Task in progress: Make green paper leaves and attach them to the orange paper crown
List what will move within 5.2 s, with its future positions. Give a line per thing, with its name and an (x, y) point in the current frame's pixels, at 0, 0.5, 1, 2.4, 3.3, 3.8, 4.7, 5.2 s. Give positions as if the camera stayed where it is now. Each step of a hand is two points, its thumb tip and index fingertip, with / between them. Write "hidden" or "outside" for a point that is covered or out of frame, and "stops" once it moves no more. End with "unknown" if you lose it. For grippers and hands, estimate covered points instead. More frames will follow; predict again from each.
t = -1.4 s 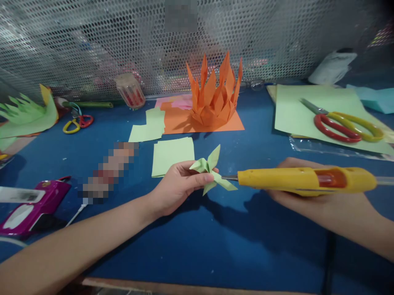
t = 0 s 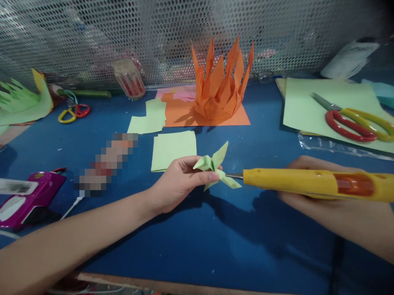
yellow hot glue gun: (323, 182) (321, 182) (320, 182) (315, 178) (322, 178) stops
left hand: (226, 175)/(218, 170) (226, 175)/(217, 171) (224, 176)/(217, 172) (223, 176)/(218, 169) (223, 177)/(217, 169) (222, 177)/(216, 170) (221, 176)/(215, 169) (219, 171)/(213, 164)
right hand: (277, 185)/(288, 189) (275, 188)/(285, 187) (276, 188)/(288, 189) (269, 183)/(283, 182) (268, 181)/(273, 169) (268, 181)/(268, 168) (271, 181)/(272, 171) (274, 180)/(272, 172)

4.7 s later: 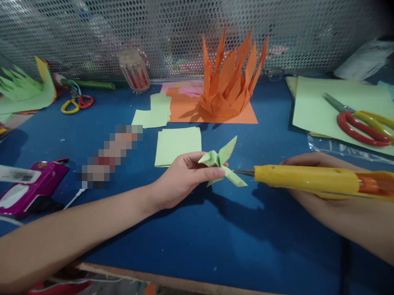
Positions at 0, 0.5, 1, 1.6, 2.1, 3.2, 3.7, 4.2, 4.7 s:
yellow hot glue gun: (339, 180) (340, 181) (341, 181) (343, 180) (340, 181) (336, 184) (337, 184) (340, 184) (330, 185)
folded green paper leaves: (222, 163) (220, 161) (213, 155) (210, 152) (212, 153) (224, 162) (221, 160) (213, 153) (209, 150)
left hand: (232, 172)/(224, 165) (230, 167)/(223, 159) (224, 157)/(221, 151) (218, 154)/(217, 148) (222, 157)/(219, 150) (234, 171)/(229, 165) (232, 167)/(227, 161) (223, 155)/(220, 150) (216, 151)/(214, 146)
right hand: (281, 181)/(282, 170) (284, 180)/(282, 171) stops

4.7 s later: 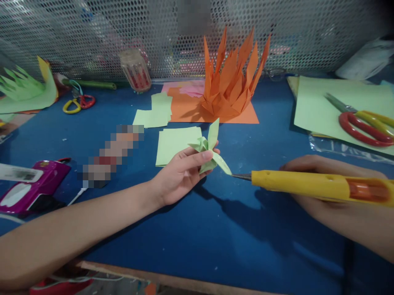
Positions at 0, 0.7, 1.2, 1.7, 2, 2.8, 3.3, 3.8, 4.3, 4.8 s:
yellow hot glue gun: (331, 186) (343, 193) (336, 196) (332, 198) (331, 198) (332, 200) (330, 203) (366, 197) (306, 156) (306, 162)
folded green paper leaves: (210, 151) (226, 165) (225, 164) (216, 156) (220, 158) (228, 167) (224, 160) (214, 151) (233, 176) (257, 213)
left hand: (217, 151)/(215, 146) (235, 177)/(231, 170) (235, 174)/(231, 167) (227, 160)/(224, 151) (228, 160)/(226, 153) (237, 179)/(233, 172) (233, 169)/(230, 164) (221, 152)/(220, 145) (243, 188)/(234, 173) (268, 228)/(247, 202)
right hand: (288, 181)/(282, 176) (293, 181)/(285, 177) (291, 185)/(283, 181) (291, 186)/(282, 182) (291, 188)/(283, 185) (290, 189)/(284, 184) (288, 192)/(281, 186) (289, 186)/(282, 173) (274, 167)/(332, 189) (298, 221)/(305, 214)

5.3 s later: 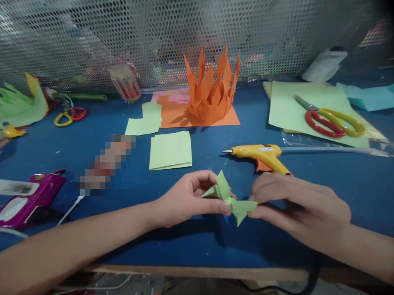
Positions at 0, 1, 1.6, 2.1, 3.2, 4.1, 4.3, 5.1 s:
folded green paper leaves: (231, 202) (235, 210) (235, 200) (238, 206) (238, 208) (238, 204) (240, 201) (238, 204)
left hand: (238, 212)/(227, 195) (244, 215)/(226, 199) (238, 203)/(234, 180) (238, 207)/(234, 206) (232, 207)/(233, 214) (236, 206)/(231, 199) (232, 201)/(238, 198) (240, 216)/(231, 189)
right hand: (246, 210)/(255, 210) (251, 203)/(246, 214) (243, 201)/(246, 204) (245, 202)/(245, 207) (244, 195)/(245, 177) (237, 196)/(239, 202) (239, 194)/(240, 199) (237, 194)/(233, 199)

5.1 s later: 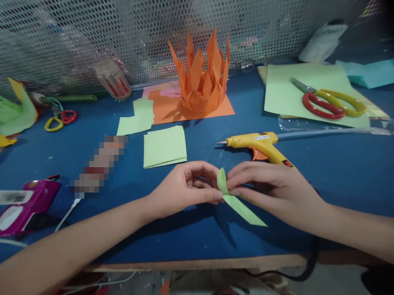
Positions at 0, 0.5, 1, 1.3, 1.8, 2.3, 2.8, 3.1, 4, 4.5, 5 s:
folded green paper leaves: (230, 197) (227, 198) (221, 196) (220, 198) (220, 195) (219, 190) (218, 197) (219, 197) (220, 194) (224, 191) (226, 193)
left hand: (232, 209)/(223, 182) (232, 203)/(220, 182) (235, 200)/(217, 183) (233, 199)/(218, 182) (232, 200)/(216, 177) (223, 201)/(217, 172) (222, 197)/(219, 180) (226, 204)/(214, 180) (229, 199)/(211, 176) (230, 198)/(219, 174) (233, 205)/(223, 180)
right hand: (229, 187)/(225, 192) (229, 188)/(223, 194) (229, 199)/(222, 200) (229, 204)/(219, 202) (225, 204)/(220, 197) (227, 200)/(222, 194) (228, 200)/(218, 198) (231, 195)/(219, 199) (232, 189)/(222, 196) (229, 183)/(225, 193) (226, 188)/(228, 200)

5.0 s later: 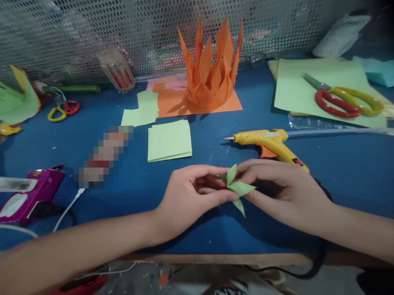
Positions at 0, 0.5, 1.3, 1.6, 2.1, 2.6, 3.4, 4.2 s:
folded green paper leaves: (236, 188) (236, 188) (237, 190) (236, 190) (235, 193) (239, 197) (241, 198) (245, 205)
left hand: (244, 200)/(233, 175) (250, 205)/(230, 180) (248, 209)/(235, 186) (248, 206)/(234, 190) (243, 203)/(235, 191) (240, 196)/(229, 192) (231, 191)/(237, 198) (240, 200)/(245, 199)
right hand: (236, 184)/(238, 196) (235, 185)/(242, 199) (234, 187)/(246, 199) (234, 188)/(245, 199) (236, 185)/(240, 188) (237, 182)/(241, 186) (243, 184)/(243, 189) (244, 191)/(242, 198)

